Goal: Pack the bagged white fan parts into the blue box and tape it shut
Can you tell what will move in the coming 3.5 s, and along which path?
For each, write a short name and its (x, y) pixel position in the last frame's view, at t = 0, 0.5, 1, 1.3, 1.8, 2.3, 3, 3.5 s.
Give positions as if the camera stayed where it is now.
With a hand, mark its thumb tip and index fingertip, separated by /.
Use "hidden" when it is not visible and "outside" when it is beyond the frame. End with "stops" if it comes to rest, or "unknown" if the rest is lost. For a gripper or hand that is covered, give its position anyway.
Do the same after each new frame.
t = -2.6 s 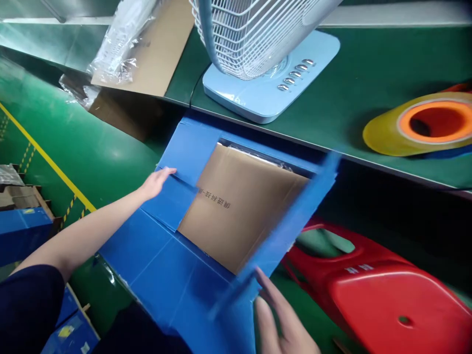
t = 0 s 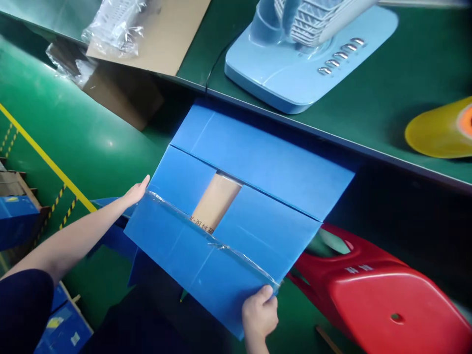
blue plastic box: (225, 211) (222, 213) (206, 226) (209, 235) (218, 232) (220, 238) (215, 239) (210, 232)
left hand: (149, 175)/(151, 189) (187, 131)/(179, 137) unknown
right hand: (269, 285)/(258, 289) (267, 288)/(259, 293) (256, 298)/(252, 297) (261, 285)/(257, 288) (235, 265)/(241, 261) (217, 265)/(221, 259) (228, 245)/(235, 242) (246, 257)/(253, 262)

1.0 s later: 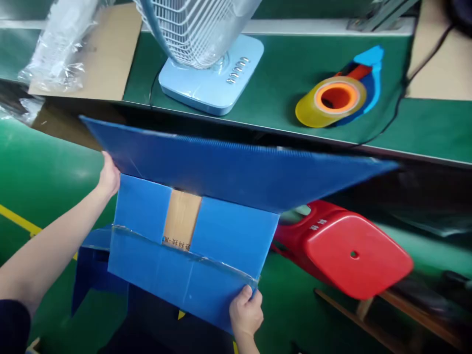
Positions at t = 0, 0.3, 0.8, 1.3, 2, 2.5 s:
blue plastic box: (192, 231) (189, 238) (197, 232) (199, 237) (198, 240) (192, 235)
right hand: (249, 285)/(249, 286) (250, 271)/(249, 275) (219, 259)/(224, 253) (201, 264)/(204, 257) (210, 242)/(215, 236) (226, 247)/(234, 250)

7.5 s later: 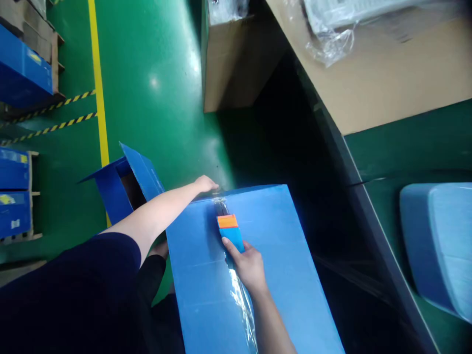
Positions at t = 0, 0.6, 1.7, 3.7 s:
blue plastic box: (243, 275) (241, 280) (212, 235) (222, 247)
blue and orange tape dispenser: (229, 231) (234, 244) outside outside
left hand: (217, 186)/(215, 189) (236, 200)/(221, 190) (242, 208)/(230, 185) outside/(231, 352)
right hand: (224, 237)/(230, 251) (239, 253)/(234, 263) outside outside

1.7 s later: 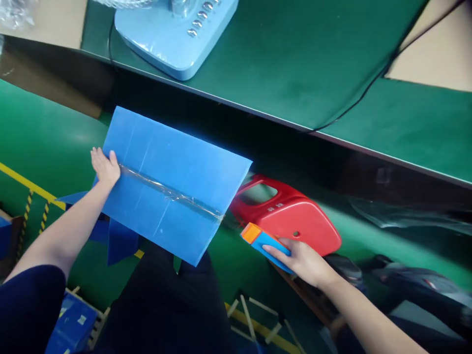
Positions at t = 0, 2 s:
blue plastic box: (170, 187) (152, 186)
blue and orange tape dispenser: (264, 245) (366, 55)
left hand: (116, 155)/(103, 152) (218, 242)/(213, 231)
right hand: (264, 244)/(279, 255) (430, 78)/(403, 91)

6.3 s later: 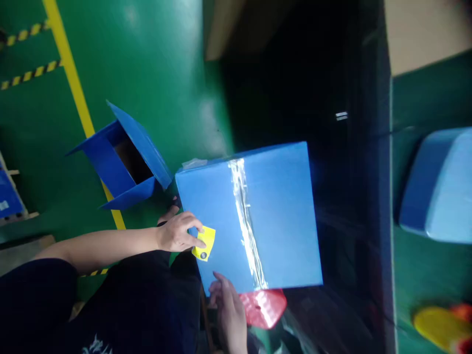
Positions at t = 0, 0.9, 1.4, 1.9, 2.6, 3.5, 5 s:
yellow sticker: (204, 243) outside hidden hidden hidden hidden hidden
left hand: (199, 245)/(203, 249) (293, 327)/(305, 344) outside outside outside outside outside
right hand: (225, 278)/(215, 274) outside unknown

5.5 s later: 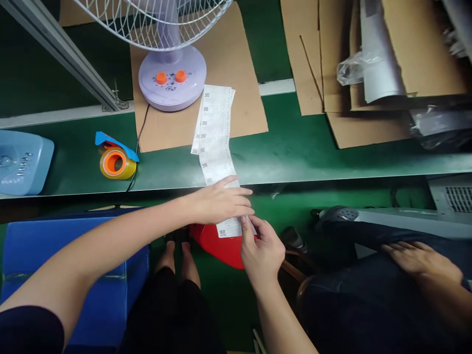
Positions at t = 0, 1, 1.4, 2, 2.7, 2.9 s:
strip of white labels: (216, 148) (237, 136) (234, 131) (233, 128) (217, 102) (207, 105)
single white label: hidden (248, 209) (245, 203) (218, 236) (198, 263) (189, 266)
left hand: (235, 208)/(248, 214) (258, 194)/(256, 197) (254, 184)/(256, 157) (251, 178)/(255, 158) (210, 131)/(215, 124) (194, 181)/(198, 175)
right hand: (244, 218)/(242, 216) (263, 200)/(256, 200) (251, 197)/(245, 196) (221, 228)/(219, 231) (199, 258)/(196, 256) (187, 263)/(188, 261)

